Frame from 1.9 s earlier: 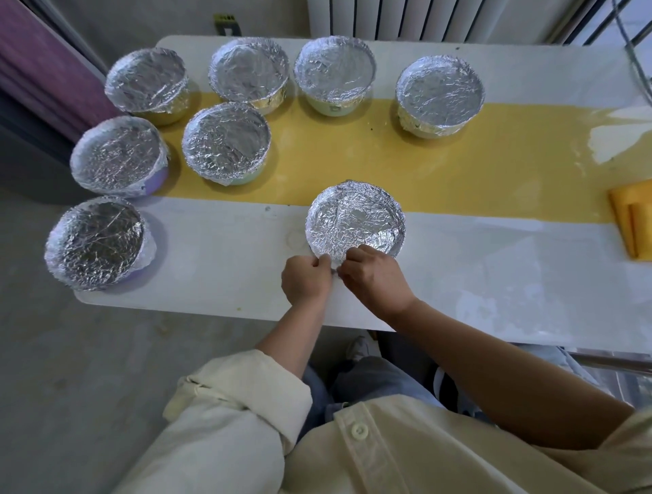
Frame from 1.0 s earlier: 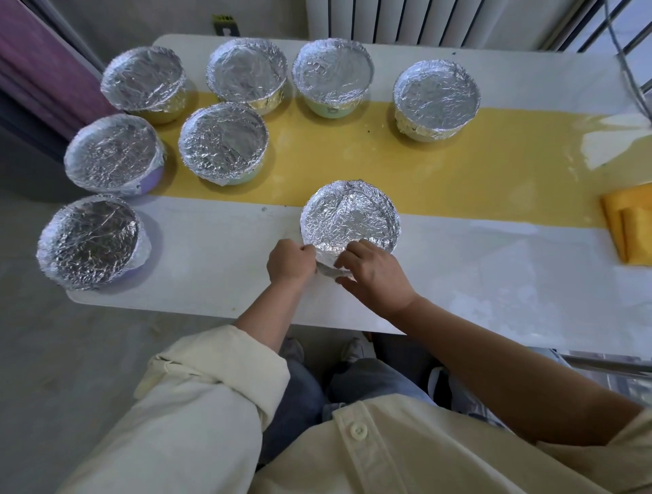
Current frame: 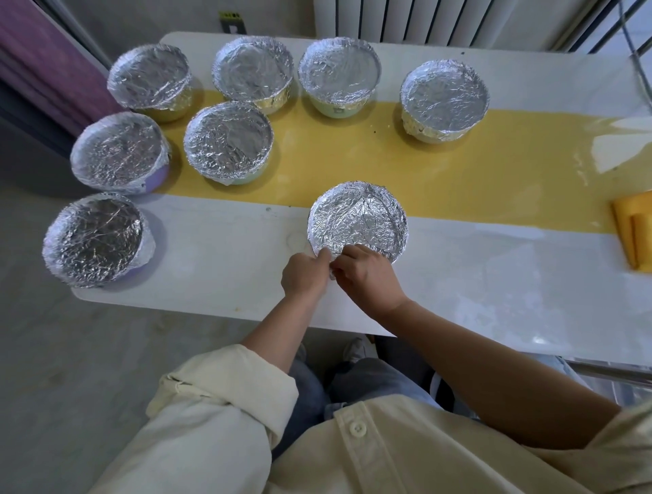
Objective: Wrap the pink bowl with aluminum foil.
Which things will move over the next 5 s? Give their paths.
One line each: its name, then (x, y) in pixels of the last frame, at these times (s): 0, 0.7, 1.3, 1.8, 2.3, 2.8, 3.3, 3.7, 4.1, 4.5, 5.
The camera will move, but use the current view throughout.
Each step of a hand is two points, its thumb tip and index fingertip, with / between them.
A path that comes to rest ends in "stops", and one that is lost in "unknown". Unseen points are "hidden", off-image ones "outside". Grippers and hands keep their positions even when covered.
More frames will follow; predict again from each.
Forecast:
foil-covered bowl: (358, 223) (356, 224) (355, 227) (355, 227) (351, 228) (350, 228) (351, 229) (348, 229) stops
left hand: (327, 251)/(328, 274) (317, 259)/(322, 269) (324, 263)/(331, 276) (326, 264)/(327, 277) (322, 252)/(318, 283) (315, 258)/(320, 271) (311, 257)/(314, 266) (324, 252)/(325, 280) (323, 267)/(327, 283) (308, 260)/(312, 274) (321, 266)/(322, 284)
right hand: (340, 269)/(341, 275) (331, 273)/(337, 269) (350, 275)/(352, 279) (344, 275)/(349, 280) (353, 275)/(356, 281) (346, 279)/(349, 283) (336, 285)/(340, 282) (344, 276)/(349, 282) (341, 275)/(344, 282) (339, 289)/(344, 274) (340, 279)/(349, 289)

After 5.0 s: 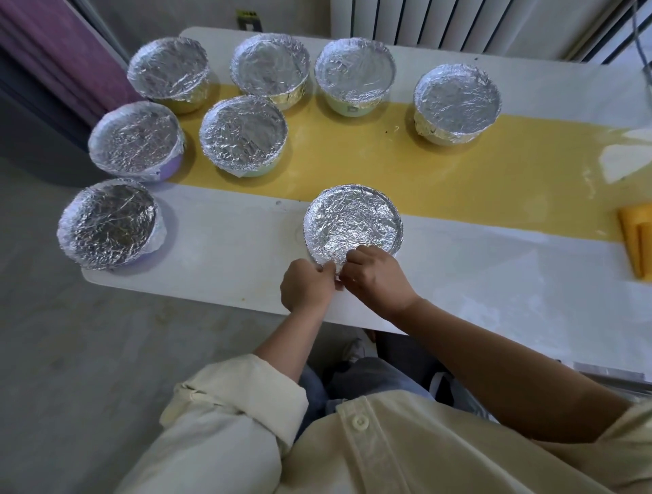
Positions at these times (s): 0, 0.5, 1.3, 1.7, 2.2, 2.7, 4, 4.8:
left hand: (330, 260)/(330, 278) (328, 259)/(326, 275) (326, 256)/(329, 280) (322, 260)/(325, 278) (314, 260)/(317, 272) (325, 270)/(327, 277) (325, 268)/(333, 280) (316, 257)/(322, 276)

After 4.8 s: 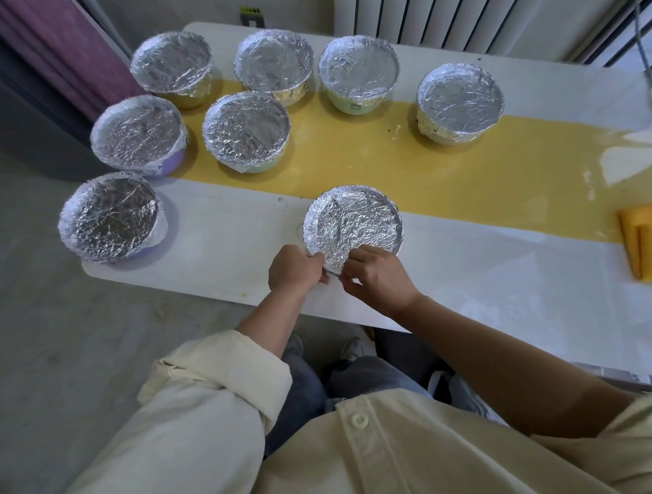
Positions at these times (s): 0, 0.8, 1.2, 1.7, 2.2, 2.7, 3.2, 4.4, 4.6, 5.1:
foil-covered bowl: (352, 228) (351, 230) (350, 228) (351, 227) (345, 225) (345, 223) stops
left hand: (317, 254)/(323, 272) (317, 260)/(323, 276) (322, 270)/(327, 268) (327, 266)/(340, 271) (309, 252)/(316, 258) (319, 262)/(325, 264) (324, 264)/(333, 266) (320, 260)/(325, 266) (314, 258)/(324, 263) (325, 263)/(333, 263)

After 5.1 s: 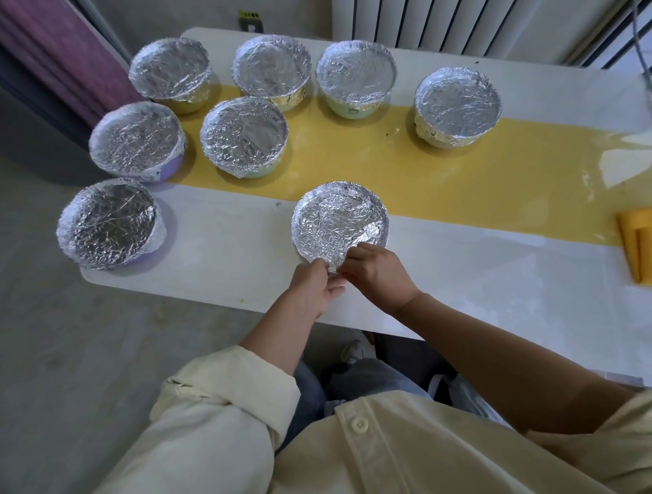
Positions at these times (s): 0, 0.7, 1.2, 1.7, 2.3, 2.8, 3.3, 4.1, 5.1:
foil-covered bowl: (340, 225) (336, 228) (337, 227) (340, 230) (337, 233) (339, 233) (339, 234) (342, 238) (343, 253)
left hand: (324, 268)/(332, 268) (317, 258)/(322, 264) (317, 266)/(326, 264) (288, 223)/(274, 219) (289, 221)/(299, 209) (296, 208)/(307, 223) (297, 207)/(311, 211) (299, 211)/(304, 229) (295, 241)/(301, 245)
right hand: (343, 271)/(349, 277) (350, 265)/(352, 272) (343, 271)/(342, 274) (396, 212)/(400, 199) (383, 213)/(369, 209) (356, 186)/(344, 185) (359, 189)/(344, 189) (388, 220)/(381, 216) (382, 227)/(371, 223)

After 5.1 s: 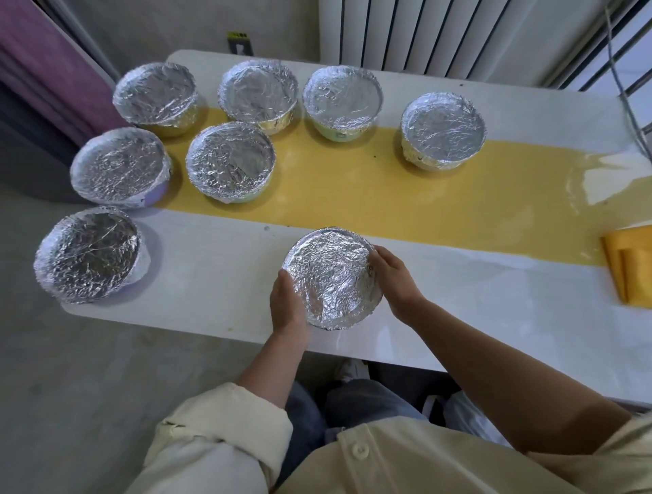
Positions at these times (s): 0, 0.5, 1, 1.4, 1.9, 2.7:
foil-covered bowl: (332, 278) (332, 278) (345, 256) (341, 252) (339, 251) (336, 207)
left hand: (283, 269)/(289, 270) (284, 263)/(292, 269) (303, 261)/(314, 273) (315, 288)/(319, 280) (313, 281)/(328, 299) (302, 229)/(310, 251)
right hand: (371, 252)/(359, 248) (370, 252)/(356, 252) (390, 246)/(377, 244) (389, 253)/(378, 248) (388, 249)/(376, 250) (379, 211)/(369, 222)

